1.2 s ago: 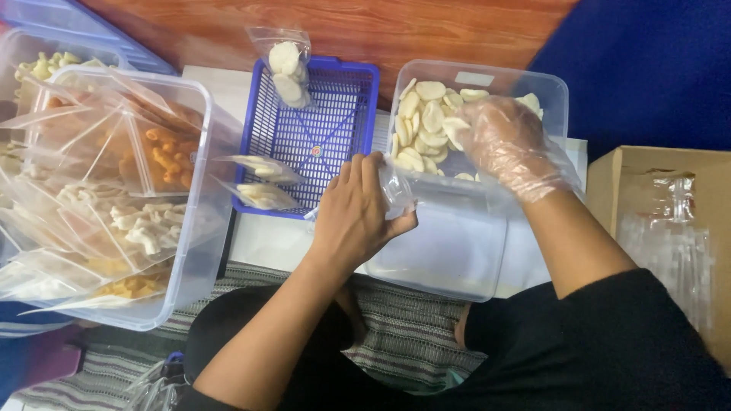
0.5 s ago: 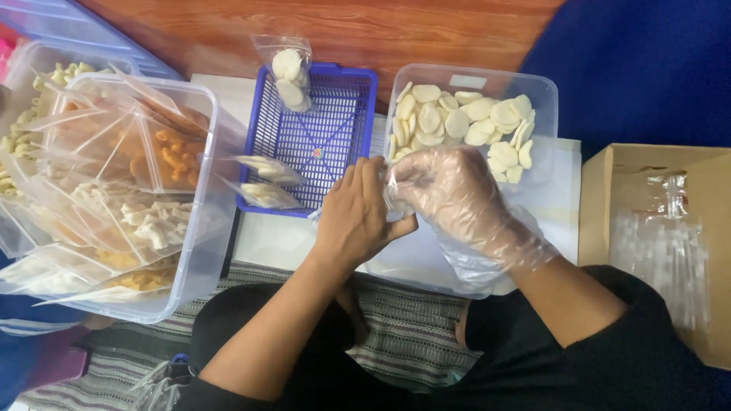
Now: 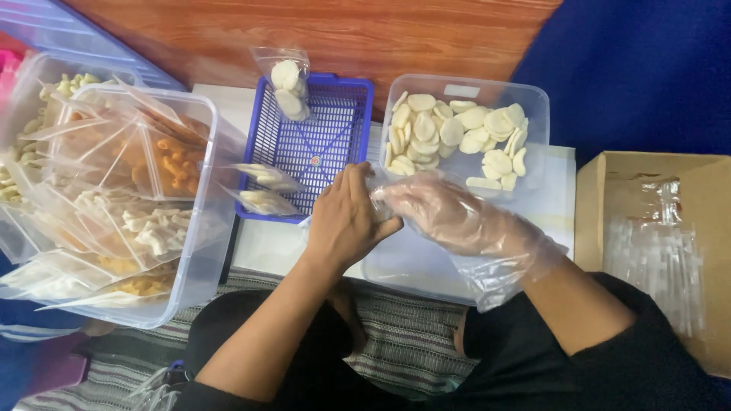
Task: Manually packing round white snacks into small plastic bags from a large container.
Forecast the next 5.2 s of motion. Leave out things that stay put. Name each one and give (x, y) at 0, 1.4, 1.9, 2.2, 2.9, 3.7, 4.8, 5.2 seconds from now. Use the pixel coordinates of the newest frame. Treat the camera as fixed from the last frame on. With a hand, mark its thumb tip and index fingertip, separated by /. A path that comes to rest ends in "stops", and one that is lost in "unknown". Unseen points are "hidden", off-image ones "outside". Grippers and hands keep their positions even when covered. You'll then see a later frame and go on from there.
clear plastic zip bag of white snacks: (380, 203) (376, 183) (368, 170) (365, 171) (357, 166) (368, 190) (356, 176) (377, 166)
round white snack: hidden hidden hidden hidden (429, 125) (408, 175) hidden hidden
left hand: (407, 219)/(369, 173) (366, 203)/(336, 159) (359, 185)/(325, 155) (359, 188)/(325, 157) (347, 188)/(317, 155) (365, 214)/(333, 165) (324, 174)/(304, 166) (355, 176)/(285, 141)
right hand: (386, 195)/(379, 195) (459, 150)/(429, 153) (451, 149)/(454, 124) (453, 123)/(457, 123) (433, 138)/(439, 119) (442, 187)/(436, 192) (412, 152)/(406, 160) (429, 150)/(437, 132)

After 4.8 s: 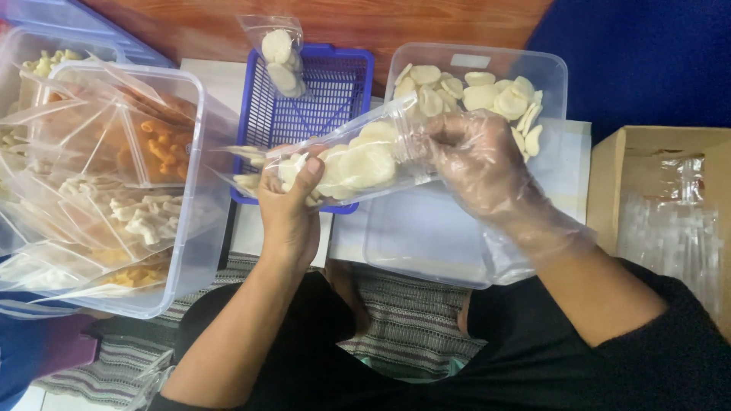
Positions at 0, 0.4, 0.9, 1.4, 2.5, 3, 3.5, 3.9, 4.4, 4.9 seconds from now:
clear plastic zip bag of white snacks: (354, 160) (377, 148) (375, 252) (367, 249) (401, 245) (396, 249) (400, 244) (402, 242) (392, 228) (345, 206)
left hand: (319, 158)/(298, 148) (353, 160)/(275, 122) (389, 195)/(394, 194) (385, 192)/(386, 196) (373, 187)/(376, 180) (366, 189)/(369, 186) (370, 191)/(375, 185) (364, 189)/(369, 180) (354, 173)/(357, 167) (307, 168)/(306, 156)
right hand: (414, 133)/(409, 142) (433, 129)/(443, 110) (397, 206)/(407, 185) (384, 209)/(387, 179) (395, 175)/(394, 175) (383, 180)/(390, 181) (381, 177)/(389, 171) (387, 165)/(395, 176) (390, 160)/(384, 163) (320, 259)/(332, 182)

